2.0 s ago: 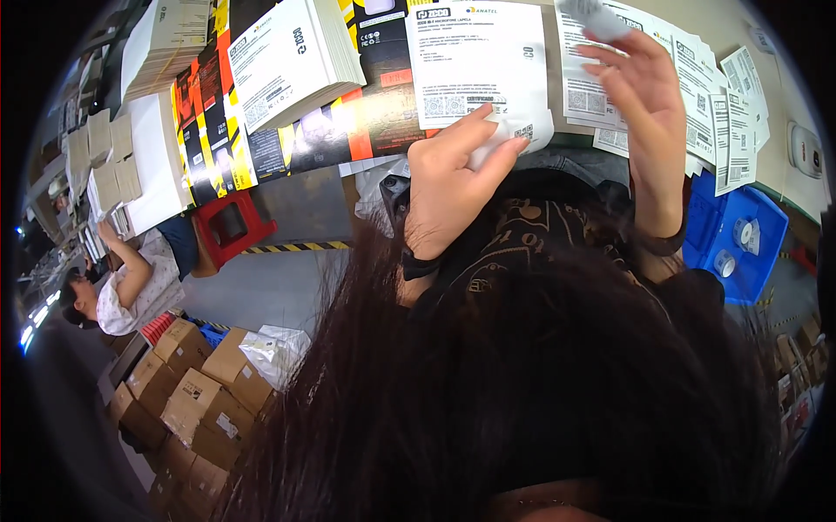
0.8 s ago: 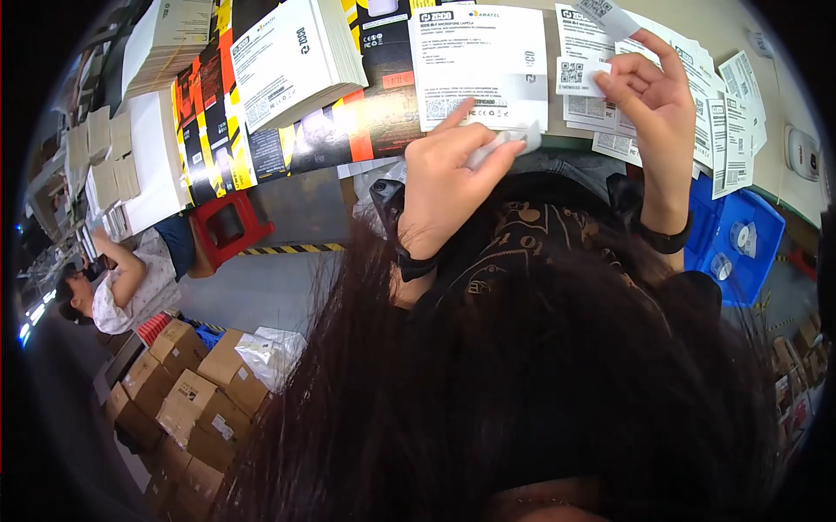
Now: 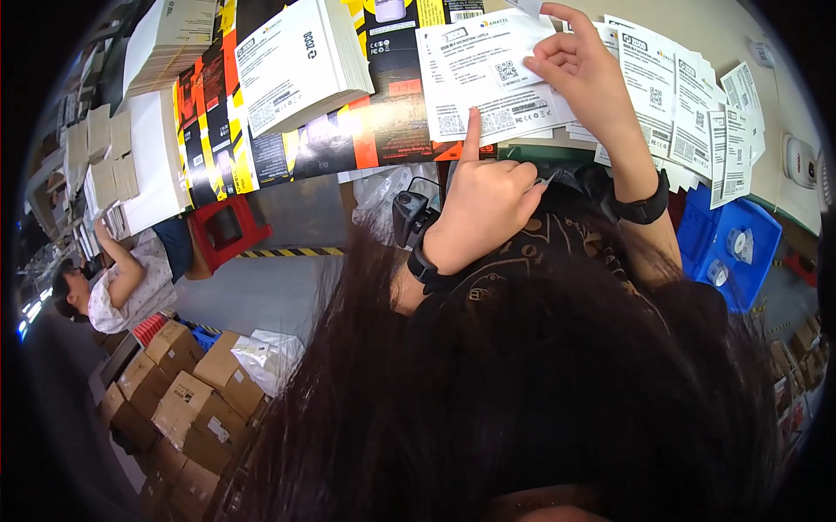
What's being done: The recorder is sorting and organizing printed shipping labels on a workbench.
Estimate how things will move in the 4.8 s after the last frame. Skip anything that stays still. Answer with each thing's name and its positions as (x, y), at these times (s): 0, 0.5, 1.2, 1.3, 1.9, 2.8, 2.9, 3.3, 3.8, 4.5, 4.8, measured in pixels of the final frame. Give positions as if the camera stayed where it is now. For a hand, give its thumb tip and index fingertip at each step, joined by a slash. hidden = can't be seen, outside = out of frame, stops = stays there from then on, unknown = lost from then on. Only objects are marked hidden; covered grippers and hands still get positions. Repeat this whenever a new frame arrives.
small QR code sticker: (525, 5) (521, 4) (517, 9) (518, 10) (535, 13) (544, 17) (543, 16) (571, 15) (535, 17) (525, 22) (523, 23)
small QR code sticker: (515, 72) (509, 72) (507, 72) (506, 72) (509, 70) (515, 69) (514, 69) (540, 54) (513, 75) (506, 76) (505, 76)
right hand: (528, 68)/(544, 9) (524, 62)/(534, 18) (523, 66)/(535, 22) (522, 66)/(533, 23) (525, 62)/(551, 20) (527, 59)/(552, 15) (538, 64)/(563, 11) (550, 50)/(573, 19) (530, 61)/(551, 26) (518, 63)/(541, 30) (517, 63)/(542, 31)

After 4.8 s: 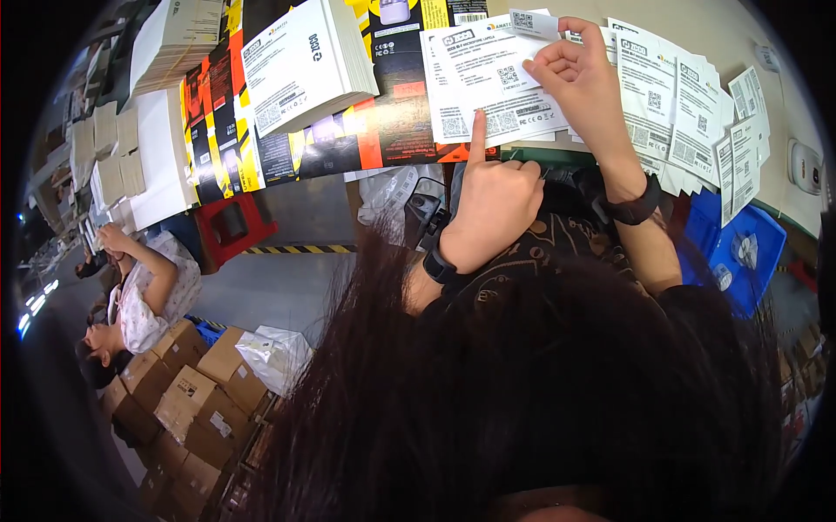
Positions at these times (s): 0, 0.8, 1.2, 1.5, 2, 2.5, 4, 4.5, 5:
small QR code sticker: (533, 23) (527, 19) (523, 15) (568, 20) (501, 30) (438, 56) (531, 73) (517, 77) (518, 77)
white printed card: (503, 77) (503, 77) (503, 77) (515, 77) (514, 77) (520, 68) (657, 94) stops
white printed card: (447, 94) (447, 94) (447, 94) (447, 94) (447, 94) (447, 94) (510, 80) stops
left hand: (535, 180)/(521, 189) (540, 180)/(524, 187) (536, 183)/(523, 188) (536, 198)/(515, 203) (527, 197)/(521, 187) (534, 188)/(534, 170) (541, 188)/(519, 194) stops
right hand: (527, 64)/(552, 32) (519, 66)/(541, 21) (523, 83)/(537, 28) (554, 94)/(571, 32) (508, 140)/(499, 63) (488, 150)/(469, 73) (547, 74)/(549, 67) (525, 75)/(533, 72) (526, 74)/(533, 70)

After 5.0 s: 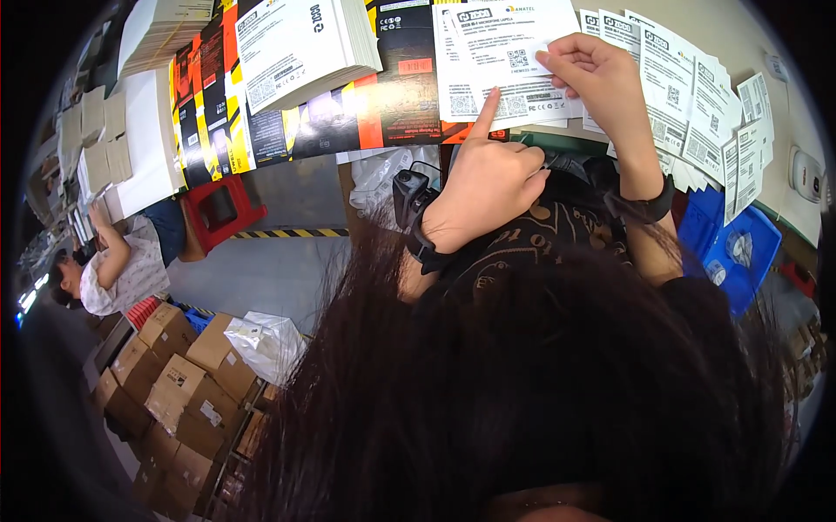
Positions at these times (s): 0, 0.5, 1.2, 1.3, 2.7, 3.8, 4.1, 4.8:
white sticker backing strip: hidden hidden hidden hidden (531, 141) (530, 128) (515, 131) (532, 146)
small QR code sticker: hidden hidden hidden hidden (524, 116) (530, 46) (530, 50) (528, 53)
small QR code sticker: hidden hidden hidden hidden (532, 148) (540, 116) (536, 113) (525, 118)
left hand: (542, 172)/(521, 176) (543, 171)/(523, 177) (543, 168)/(524, 172) (543, 169)/(524, 173) (526, 121)/(517, 107) (525, 121)/(516, 117) (525, 120)/(516, 105) (527, 123)/(512, 122)
right hand: (535, 57)/(542, 54) (543, 56)/(547, 54) (516, 59)/(562, 40) (516, 50)/(562, 31) (548, 118)/(544, 104) (547, 119)/(551, 52) (547, 123)/(548, 58) (545, 126)/(545, 60)

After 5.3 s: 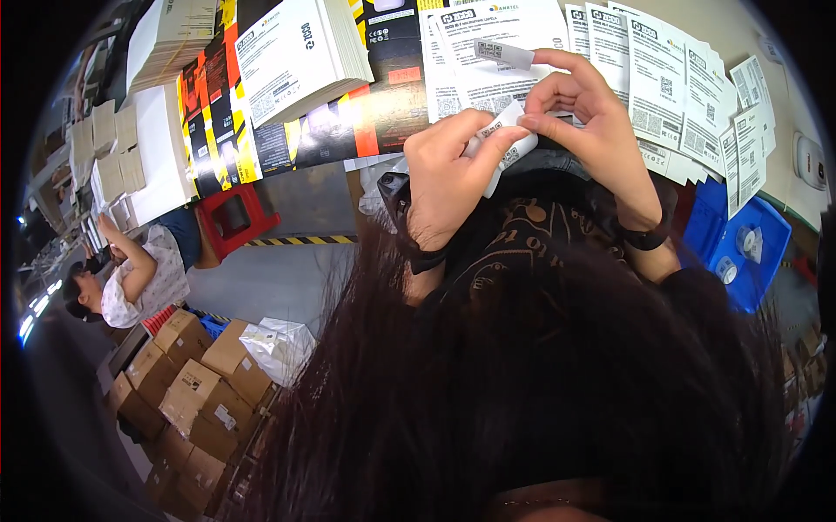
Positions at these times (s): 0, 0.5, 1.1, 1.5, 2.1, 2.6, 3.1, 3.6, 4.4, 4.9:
white sticker backing strip: (509, 154) (514, 153) (521, 153) (478, 148) (503, 140) (522, 146) (521, 156) (519, 169) (516, 110) (516, 135)
small QR code sticker: (503, 54) (534, 75) (586, 61) (634, 30) (577, 22) (562, 42) (552, 47) (520, 19) (583, 10) (556, 15)
small QR code sticker: (500, 121) (508, 123) (539, 104) (581, 66) (542, 84) (540, 88) (533, 102) (502, 118) (525, 13) (497, 45)
left hand: (518, 131)/(492, 131) (528, 136)/(501, 125) (548, 154)/(521, 100) (515, 142)/(495, 103) (517, 130)/(509, 122) (523, 131)/(521, 129) (531, 146)/(525, 142) (520, 143)/(520, 134) (523, 135)/(518, 116) (513, 133)/(494, 130)
right hand: (525, 122)/(521, 58) (533, 120)/(544, 63) (560, 94)/(593, 51) (610, 70)/(641, 39) (574, 85)/(596, 32) (570, 87)/(584, 43) (557, 98)/(569, 42) (533, 173)/(530, 40) (552, 119)/(594, 18) (537, 130)/(565, 26)

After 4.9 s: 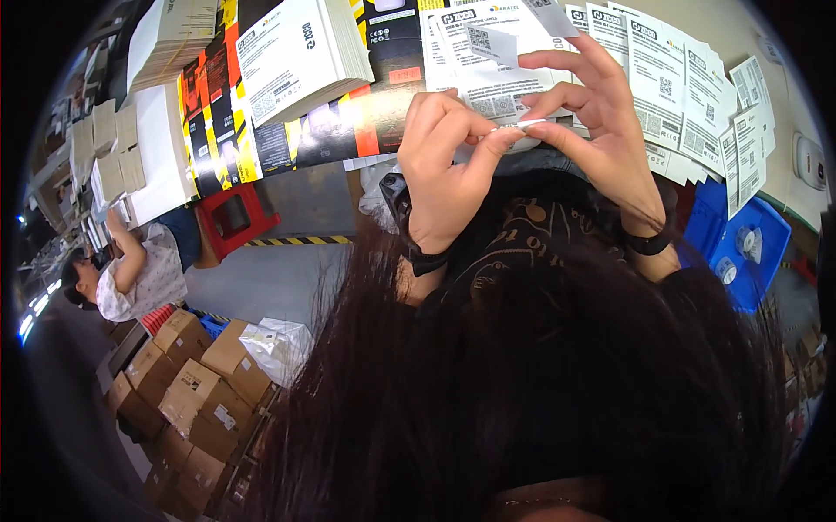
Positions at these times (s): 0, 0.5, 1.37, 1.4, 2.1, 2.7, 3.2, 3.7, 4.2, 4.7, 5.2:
white sticker backing strip: (512, 134) (512, 137) (525, 142) (526, 142) (528, 128) (520, 120) (519, 138) (490, 122) (510, 127) (517, 148) (505, 140)
small QR code sticker: (551, 14) (549, 13) (559, 19) (560, 18) (549, 15) (548, 13) (545, 15) outside outside outside outside
small QR code sticker: (492, 46) (500, 51) (515, 40) (515, 40) (511, 48) (511, 45) (513, 48) (527, 15) (513, 7) (519, 14) outside
small QR code sticker: (519, 127) (515, 131) hidden hidden (538, 113) (526, 104) (534, 126) (499, 134) (511, 122) (515, 113) (584, 52)
left hand: (510, 133)/(490, 130) (520, 134)/(508, 125) (521, 119)/(511, 116) (521, 119)/(511, 116) (511, 120)/(523, 100) (515, 119)/(506, 88) (519, 141)/(511, 138) (474, 114)/(487, 87) (514, 123)/(510, 95) (518, 116)/(513, 109) (522, 148)/(504, 141)
right hand: (534, 130)/(560, 26) (539, 122)/(567, 25) (545, 117)/(571, 32) (547, 117)/(573, 32) (557, 111)/(568, 33) (544, 120)/(566, 28) (555, 116)/(565, 31) (550, 133)/(577, 16) (536, 131)/(571, 25) (540, 109)/(576, 18) (613, 66)/(672, 18)

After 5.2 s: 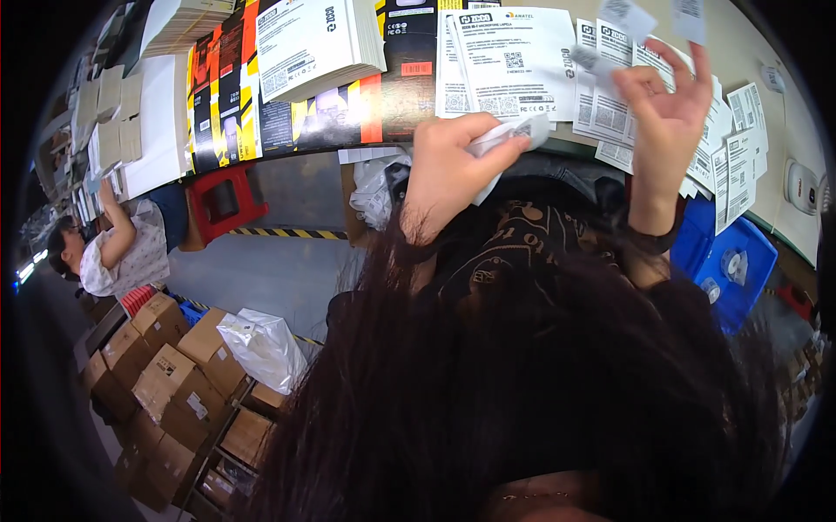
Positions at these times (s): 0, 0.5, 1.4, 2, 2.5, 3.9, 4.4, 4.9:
white sticker backing strip: (509, 138) (562, 145) (544, 155) (532, 161) (531, 163) hidden (531, 164) (530, 166)
small QR code sticker: (520, 60) (558, 64) hidden hidden hidden hidden hidden hidden
small QR code sticker: (688, 17) (670, 25) hidden hidden hidden hidden hidden hidden
small QR code sticker: (594, 64) (608, 73) (601, 49) (595, 29) (550, 69) (542, 69) stops
white printed card: (515, 63) (544, 67) hidden hidden hidden hidden hidden hidden
white printed card: (455, 72) (492, 51) (477, 67) (526, 70) (519, 73) stops
left hand: (525, 148)/(508, 140) (546, 144)/(534, 134) (511, 165)/(523, 129) (515, 163)/(504, 152) (516, 166)/(503, 152) unknown
right hand: (620, 80)/(681, 42) (643, 80)/(671, 48) (496, 73)/outside (595, 57)/outside (563, 64)/(592, 12) (541, 62)/(562, 59) (539, 71)/(598, 17) (544, 68)/(575, 14)

